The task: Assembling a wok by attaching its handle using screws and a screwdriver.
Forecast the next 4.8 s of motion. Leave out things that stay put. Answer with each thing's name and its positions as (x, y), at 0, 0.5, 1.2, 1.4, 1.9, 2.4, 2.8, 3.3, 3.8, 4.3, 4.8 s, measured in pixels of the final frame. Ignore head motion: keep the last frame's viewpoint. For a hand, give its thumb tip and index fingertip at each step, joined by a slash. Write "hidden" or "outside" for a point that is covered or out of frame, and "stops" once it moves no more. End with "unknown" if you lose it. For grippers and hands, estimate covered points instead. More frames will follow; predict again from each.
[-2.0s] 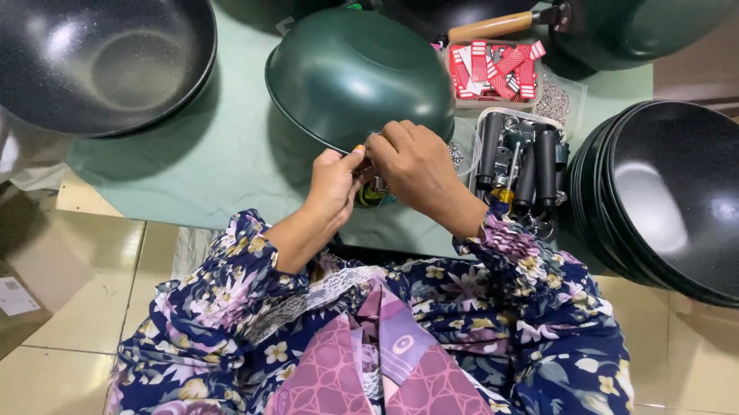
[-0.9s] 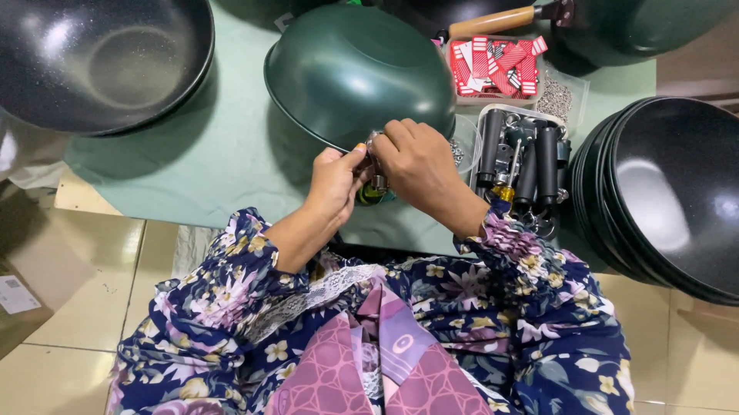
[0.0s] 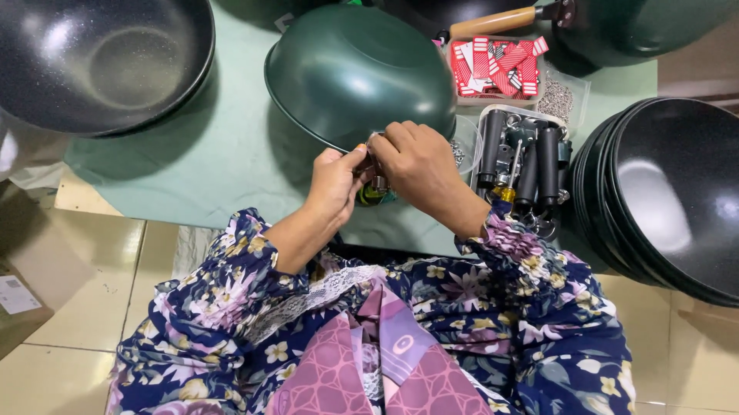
left hand: (363, 150)/(364, 144) (364, 147)/(364, 139) (364, 145)/(357, 152) (362, 143)/(355, 151) (365, 147)/(366, 138) (364, 149)/(367, 141) (362, 151)/(366, 143) (360, 147)/(360, 142) (346, 131)/(331, 143) (345, 130)/(330, 143) (354, 129)/(345, 132)
right hand: (373, 141)/(380, 147) (373, 145)/(379, 146) (488, 391)/(463, 387) (411, 160)/(404, 151) (374, 140)/(373, 141) (364, 143)/(373, 146) (368, 140)/(377, 147) (395, 124)/(395, 129) (484, 126)/(485, 129) (451, 141)/(464, 93) (434, 112)/(461, 70)

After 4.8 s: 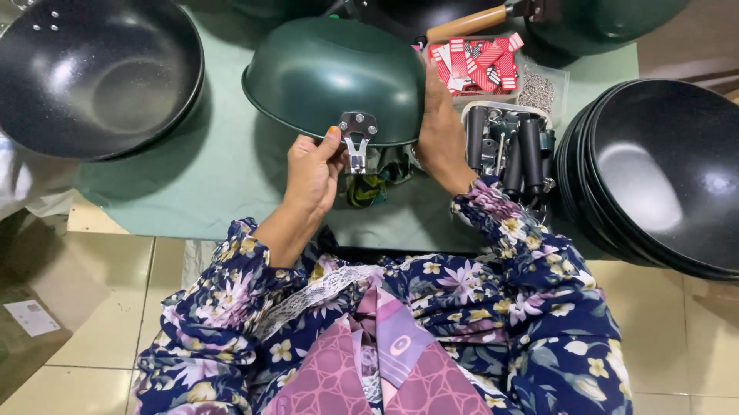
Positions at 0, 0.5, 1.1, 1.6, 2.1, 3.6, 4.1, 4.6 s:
green wok with black interior and metal handle bracket: (335, 81) (339, 48) (322, 125) (318, 133) (328, 134) (315, 136) stops
yellow-handled screwdriver: (497, 168) (497, 168) (497, 168) (497, 168) (502, 204) (360, 119) stops
left hand: (336, 130)/(328, 133) (424, 74)/(414, 74) (410, 95)/(399, 98) (408, 105)/(395, 111) (389, 131)/(385, 133) (354, 130)/(347, 129) stops
right hand: (413, 107)/(431, 64) (418, 159)/(411, 135) (369, 191)/(374, 178) (457, 160)/(455, 157) (501, 152)/(501, 141) (435, 111)/(430, 107) stops

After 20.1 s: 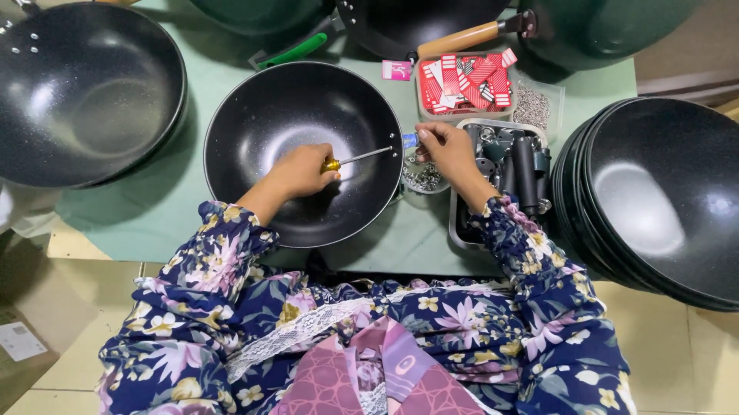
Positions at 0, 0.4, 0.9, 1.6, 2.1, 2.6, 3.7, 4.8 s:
yellow-handled screwdriver: (339, 163) (344, 175) (346, 177) (341, 164) stops
left hand: (335, 176)/(327, 164) (341, 190)/(334, 179) (343, 190)/(337, 180) (339, 173)/(330, 168) (339, 166)/(328, 161) (340, 166)/(328, 161) (337, 170)/(329, 158) (336, 176)/(330, 163)

